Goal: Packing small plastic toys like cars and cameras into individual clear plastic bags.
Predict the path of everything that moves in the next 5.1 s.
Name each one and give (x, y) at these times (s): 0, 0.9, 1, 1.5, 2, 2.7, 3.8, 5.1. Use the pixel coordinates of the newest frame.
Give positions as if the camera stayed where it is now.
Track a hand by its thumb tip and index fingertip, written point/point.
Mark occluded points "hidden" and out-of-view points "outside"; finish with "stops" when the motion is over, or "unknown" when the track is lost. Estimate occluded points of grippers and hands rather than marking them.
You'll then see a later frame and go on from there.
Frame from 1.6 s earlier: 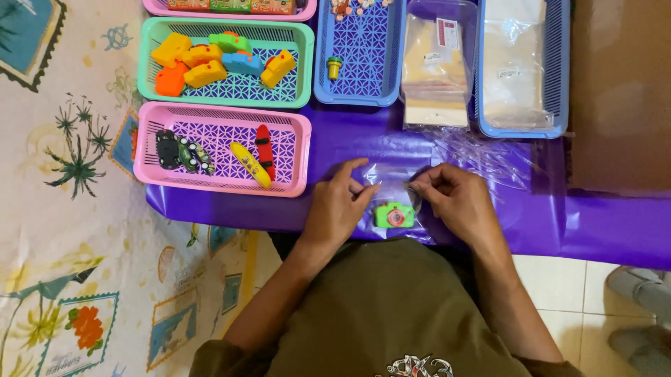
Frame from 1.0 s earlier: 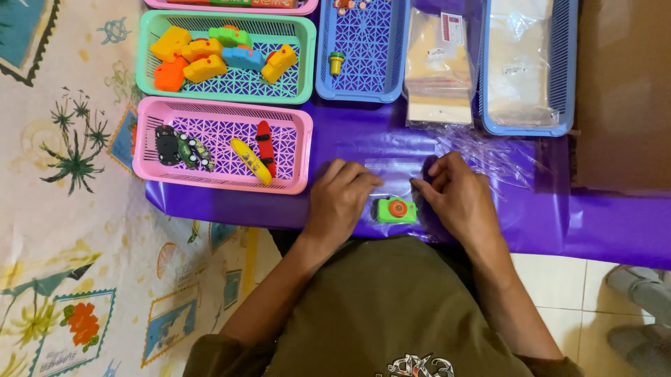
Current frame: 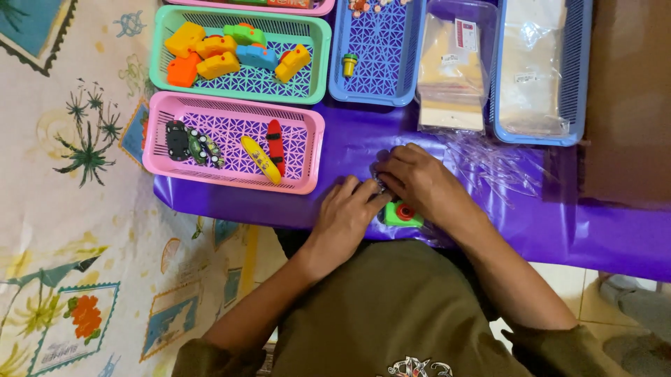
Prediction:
thin clear adhesive backing strip: hidden hidden hidden (391, 189) (457, 162) hidden hidden hidden
left hand: (377, 205)/(388, 203) (374, 207)/(380, 204) (374, 207)/(380, 205) (372, 204)/(388, 196) (373, 205)/(391, 196) (364, 206)/(397, 186) (375, 197)/(396, 185) (389, 190)/(382, 153)
right hand: (377, 178)/(379, 173) (372, 178)/(381, 176) (373, 176)/(381, 173) (394, 171)/(400, 165) (485, 153)/(488, 152) (534, 162)/(535, 153) (469, 176)/(470, 165) (422, 184)/(421, 155)

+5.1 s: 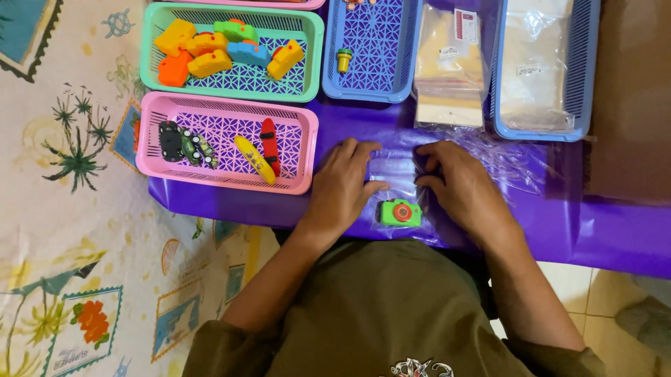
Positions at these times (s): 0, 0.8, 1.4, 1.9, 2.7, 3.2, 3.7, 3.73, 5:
left hand: (386, 188)/(378, 151) (383, 195)/(378, 147) (383, 187)/(376, 155) (384, 186)/(374, 163) (382, 185)/(374, 169) (385, 170)/(389, 158) (390, 181)/(392, 156) (389, 181)/(391, 156) (384, 188)/(378, 149)
right hand: (420, 182)/(419, 151) (418, 191)/(420, 156) (424, 175)/(424, 158) (423, 165)/(424, 158) (421, 171)/(426, 161) (423, 175)/(424, 149) (421, 182)/(423, 150) (422, 181)/(424, 151) (430, 194)/(430, 165)

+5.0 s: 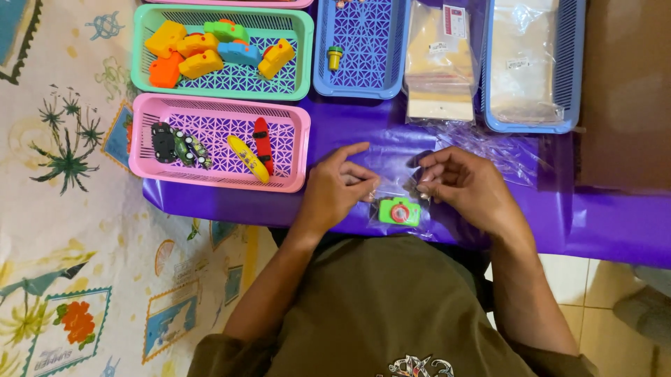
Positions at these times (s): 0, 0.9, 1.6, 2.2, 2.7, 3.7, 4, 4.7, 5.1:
clear plastic bag with green toy camera: (399, 207) (403, 200) (406, 198) (404, 196) (400, 200) (405, 203) (405, 204) (403, 196) (402, 191)
left hand: (376, 185)/(370, 146) (384, 174)/(380, 159) (380, 171)/(379, 167) (379, 172)/(379, 168) (374, 171)/(376, 170) (381, 176)/(383, 172) (382, 174)/(382, 167) (388, 184)/(394, 158) (384, 182)/(393, 156)
right hand: (423, 191)/(423, 161) (426, 182)/(426, 160) (427, 173)/(433, 161) (436, 167)/(432, 165) (432, 175)/(430, 177) (420, 179)/(418, 168) (423, 170)/(419, 165) (439, 176)/(431, 162) (499, 154)/(496, 148)

